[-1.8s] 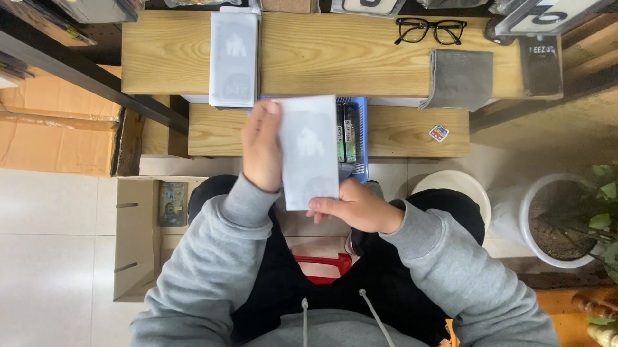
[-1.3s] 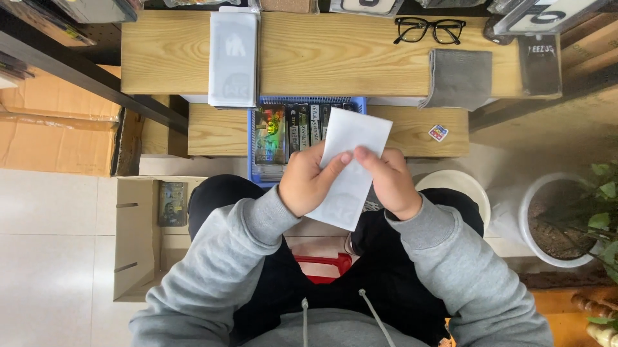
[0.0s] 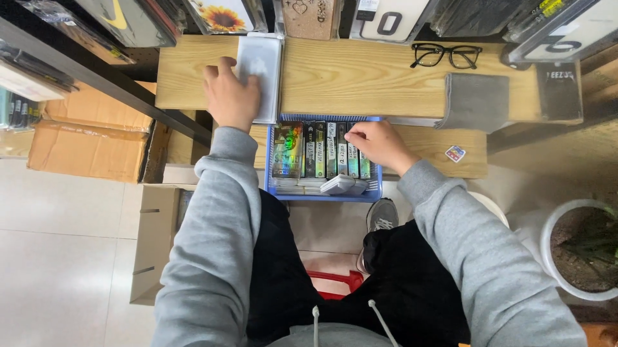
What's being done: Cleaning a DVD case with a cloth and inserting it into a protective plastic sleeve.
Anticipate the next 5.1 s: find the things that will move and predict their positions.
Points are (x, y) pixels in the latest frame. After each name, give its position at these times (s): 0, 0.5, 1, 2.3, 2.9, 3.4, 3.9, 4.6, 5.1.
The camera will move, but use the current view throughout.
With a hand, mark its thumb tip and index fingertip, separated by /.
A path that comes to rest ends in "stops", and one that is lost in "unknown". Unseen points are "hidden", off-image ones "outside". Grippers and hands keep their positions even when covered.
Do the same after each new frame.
stack of white translucent sleeves: (260, 81) (259, 76) (262, 83) (357, 51) (367, 64) (368, 67) (372, 70) (364, 66) (342, 116)
left hand: (251, 77)/(234, 66) (285, 83)/(239, 54) (280, 91)/(235, 52) (354, 76)/(328, 42) (369, 86)/(340, 56) (374, 87)/(343, 54) (376, 89)/(346, 57) (351, 85)/(342, 63) (337, 125)/(327, 111)
right hand: (347, 135)/(351, 148) (339, 153)/(342, 161) (337, 150)/(336, 146) (364, 76)/(362, 57) (363, 88)/(377, 61) (363, 84)/(385, 58) (367, 89)/(391, 60) (359, 96)/(367, 80) (345, 154)/(350, 147)

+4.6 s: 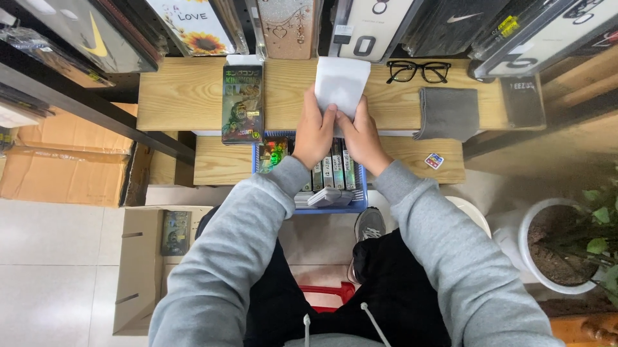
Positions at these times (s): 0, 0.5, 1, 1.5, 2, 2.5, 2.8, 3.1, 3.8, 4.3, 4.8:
stack of white translucent sleeves: (341, 87) (324, 138) (321, 180) (326, 174) (326, 168) (332, 163) (333, 160) (331, 159) (337, 155) stops
left hand: (330, 103)/(321, 82) (319, 143)/(309, 130) (317, 204)/(353, 165) (336, 193)/(331, 151) (330, 188)/(325, 144) (331, 182)/(321, 142) (341, 179)/(321, 140) (327, 177)/(312, 138) (319, 163)/(310, 130) (310, 171)/(307, 132) (310, 164)/(302, 133)
right hand: (339, 113)/(346, 97) (328, 171)/(332, 163) (328, 210)/(325, 214) (334, 205)/(328, 222) (343, 194)/(328, 217) (351, 188)/(332, 211) (355, 186)/(331, 212) (356, 185)/(333, 210) (362, 181)/(335, 202) (363, 183)/(335, 202) (366, 181)/(337, 197)

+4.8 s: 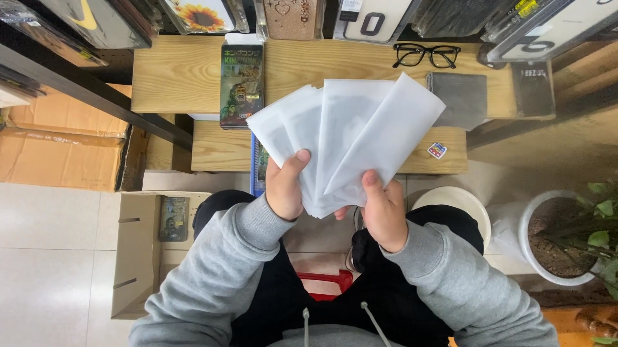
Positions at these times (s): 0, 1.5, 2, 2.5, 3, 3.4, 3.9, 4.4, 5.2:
stack of white translucent sleeves: (344, 141) (349, 136) (352, 132) (354, 128) (355, 128) (356, 127) (361, 122) (361, 120) (367, 115)
left hand: (312, 150)/(305, 118) (300, 153)/(302, 117) (305, 148)/(295, 114) (308, 139)/(294, 111) (322, 151)/(300, 117) (304, 154)/(295, 114) (307, 145)/(302, 107) (298, 156)/(293, 121) (301, 148)/(294, 114)
right hand: (370, 169)/(340, 185) (386, 161)/(354, 172) (392, 160)/(360, 172) (394, 160)/(362, 169) (394, 161)/(363, 169) (398, 161)/(365, 169) (408, 157)/(373, 163) (416, 152)/(377, 158) (424, 148)/(385, 155)

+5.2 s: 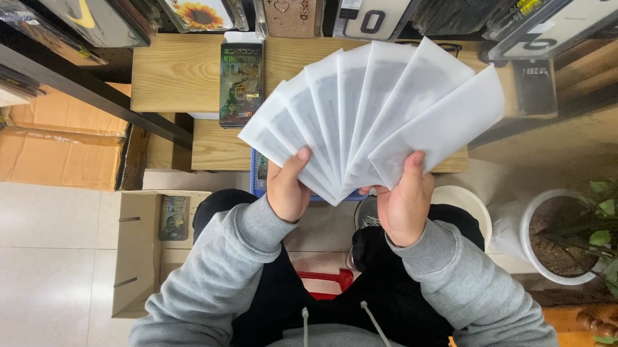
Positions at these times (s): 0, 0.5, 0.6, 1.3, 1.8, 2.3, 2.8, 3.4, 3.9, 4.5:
stack of white translucent sleeves: (367, 114) (372, 110) (375, 108) (377, 106) (381, 104) (392, 100) (367, 136) (323, 151) (313, 147) (360, 200)
left hand: (300, 147)/(293, 112) (299, 144)/(300, 114) (304, 140)/(302, 114) (288, 141)/(297, 113) (268, 133)/(298, 108) (275, 139)/(302, 107) (307, 149)/(306, 113) (344, 153)/(329, 136) (336, 158)/(312, 135) (365, 221)/(342, 171)
right hand: (424, 147)/(385, 154) (430, 146)/(391, 152) (433, 147)/(393, 151) (435, 145)/(399, 147) (438, 146)/(401, 145) (441, 149)/(406, 143) (381, 174)/(384, 163) (331, 186)/(359, 131) (371, 139)/(337, 143) (380, 146)/(349, 150)

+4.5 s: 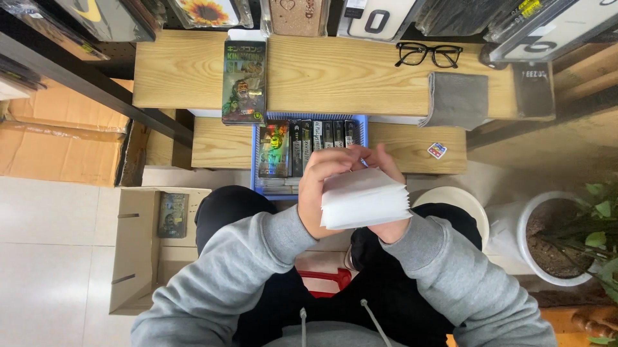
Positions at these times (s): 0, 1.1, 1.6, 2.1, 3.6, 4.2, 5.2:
stack of white translucent sleeves: (364, 198) (371, 90) (364, 60) (355, 61) (354, 64) (352, 65) (349, 89)
left hand: (370, 218)/(347, 168) (375, 111)/(364, 80) (360, 84)/(357, 63) (358, 79)/(338, 52) (350, 78)/(341, 51) (341, 84)/(339, 64) (341, 103)/(332, 104)
right hand: (383, 145)/(353, 149) (377, 104)/(384, 74) (363, 75)/(368, 53) (355, 76)/(361, 60) (360, 76)/(363, 57) (352, 84)/(371, 58) (350, 107)/(356, 97)

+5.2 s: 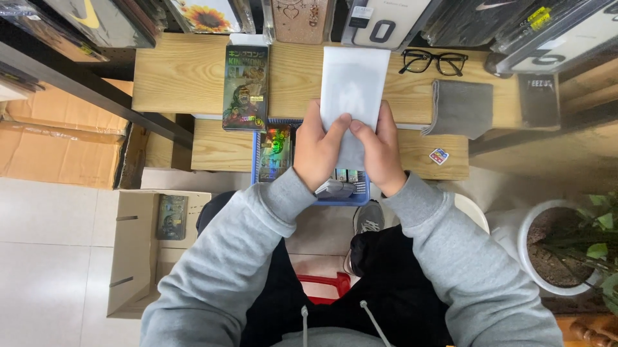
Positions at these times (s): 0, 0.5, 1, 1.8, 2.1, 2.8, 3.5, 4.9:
stack of white translucent sleeves: (352, 101) (356, 129) (365, 137) (389, 124) (368, 142) (430, 109) (411, 118) (355, 153)
dark King Kong printed box: (245, 86) (245, 86) (250, 78) (336, 134) (325, 167) (346, 172) (336, 164) (349, 156)
left hand: (344, 115)/(335, 114) (336, 114)/(335, 126) (273, 107)/(237, 69) (348, 179)/(339, 114) (330, 160)/(328, 116) (337, 179)/(337, 139) (335, 167)/(337, 128) (339, 168)/(340, 131)
right hand: (353, 119)/(360, 109) (362, 127)/(358, 117) (374, 135)/(368, 124) (398, 132)/(395, 111) (379, 152)/(374, 139) (418, 136)/(423, 98) (395, 149)/(401, 130) (368, 156)/(365, 150)

